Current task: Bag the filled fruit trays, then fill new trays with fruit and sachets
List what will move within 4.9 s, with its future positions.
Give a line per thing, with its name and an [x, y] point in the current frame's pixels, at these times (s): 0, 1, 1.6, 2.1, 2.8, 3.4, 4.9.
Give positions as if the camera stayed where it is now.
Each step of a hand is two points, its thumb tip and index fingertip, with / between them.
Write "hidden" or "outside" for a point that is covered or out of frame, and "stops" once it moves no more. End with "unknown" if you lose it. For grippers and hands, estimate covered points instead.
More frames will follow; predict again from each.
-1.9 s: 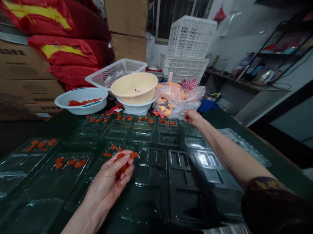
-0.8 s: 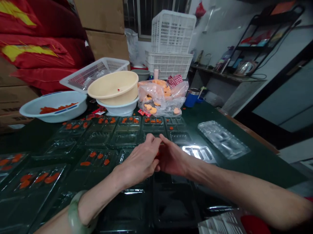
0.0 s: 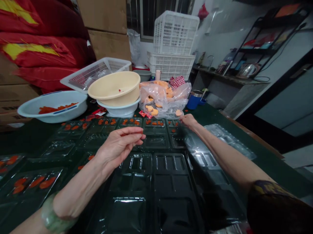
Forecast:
small handful of orange fruit pieces: hidden [129, 139] [119, 146] [70, 190] outside outside hidden
left hand: [143, 136]/[142, 131] [129, 137]/[129, 134] [121, 143]/[120, 144] [80, 176]/[71, 192] outside outside [121, 192]/[121, 184]

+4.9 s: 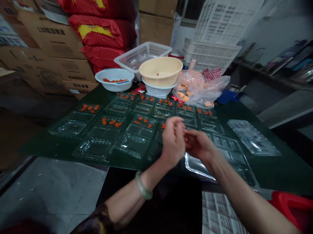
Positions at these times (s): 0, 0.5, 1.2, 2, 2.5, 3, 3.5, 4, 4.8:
small handful of orange fruit pieces: hidden hidden [172, 126] [175, 131] [167, 128] [158, 126] [150, 123] [158, 123] [170, 123]
left hand: [181, 127]/[182, 122] [159, 129]/[159, 124] [172, 127]/[174, 127] [169, 129]/[171, 130] [160, 123]/[161, 123] [134, 122]/[136, 123] [147, 119]/[149, 121] [174, 124]/[176, 125] [172, 122]/[171, 123]

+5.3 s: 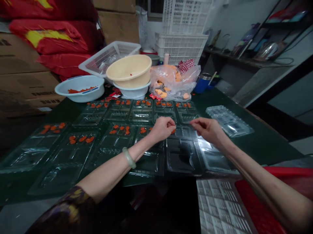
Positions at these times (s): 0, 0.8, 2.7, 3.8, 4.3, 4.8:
large handful of orange fruit pieces: hidden hidden [92, 92] [123, 97] [149, 103] [131, 139]
left hand: [174, 128]/[175, 129] [163, 99]/[166, 96] [94, 89]/[94, 90] [127, 93]/[126, 96] [143, 85]/[146, 95] [129, 129]/[130, 131]

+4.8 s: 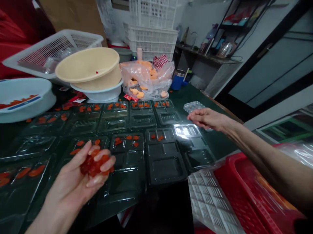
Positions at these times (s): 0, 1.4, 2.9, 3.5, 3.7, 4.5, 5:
large handful of orange fruit pieces: [95, 163] [114, 179] [119, 174] [117, 175] [114, 176] [109, 183] [103, 186]
few orange fruit pieces: hidden [183, 126] [199, 121] [203, 122] [204, 125] [202, 128] [195, 129]
left hand: [93, 148]/[92, 153] [110, 159]/[109, 171] [114, 156]/[113, 169] [111, 158]/[112, 169] [109, 160]/[110, 170] [104, 165]/[104, 178] [99, 168]/[97, 181]
right hand: [188, 118]/[188, 119] [190, 113]/[187, 117] [206, 111]/[204, 116] [205, 113]/[205, 115] [200, 119]/[203, 121] [196, 128]/[198, 130] [197, 131]/[195, 132]

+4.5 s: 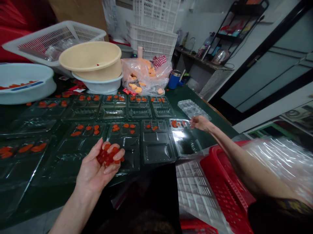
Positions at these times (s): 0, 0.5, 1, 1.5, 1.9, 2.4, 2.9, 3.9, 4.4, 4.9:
large handful of orange fruit pieces: [109, 155] [104, 158] [105, 159] [101, 158] [95, 160] [93, 162] [86, 166] [127, 143] [122, 120] [109, 125]
few orange fruit pieces: [192, 122] [186, 123] hidden hidden hidden hidden hidden [180, 124] stops
left hand: [105, 142]/[105, 150] [100, 144]/[99, 152] [100, 145]/[98, 154] [98, 146]/[97, 153] [92, 147]/[90, 154] [87, 149]/[86, 157] [80, 153]/[78, 161] [138, 135]/[139, 142] [123, 102]/[123, 108] [111, 115]/[109, 117]
right hand: [187, 122]/[189, 124] [188, 125]/[186, 125] [168, 124]/[166, 123] [161, 117]/[160, 118] [163, 111]/[163, 108] [154, 121]/[152, 118] [165, 119]/[165, 117] [137, 125]/[131, 127] [170, 108]/[169, 111] [182, 100]/[183, 100]

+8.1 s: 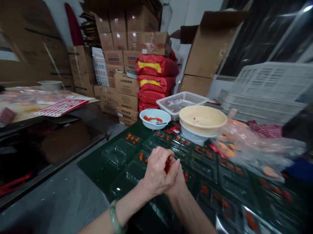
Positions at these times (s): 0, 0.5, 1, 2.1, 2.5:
cream plastic basin: [202, 121] [202, 121] [201, 115] [201, 118] [201, 118]
large handful of orange fruit pieces: [169, 165] [161, 117] hidden hidden hidden
left hand: [174, 162]/[174, 160] [168, 108]/[171, 108] [190, 119]/[191, 118] [166, 110]/[163, 109] [201, 116]/[200, 116]
right hand: [167, 156]/[165, 160] [165, 108]/[160, 111] [215, 122]/[215, 127] [210, 130]/[210, 131] [209, 132]/[209, 132]

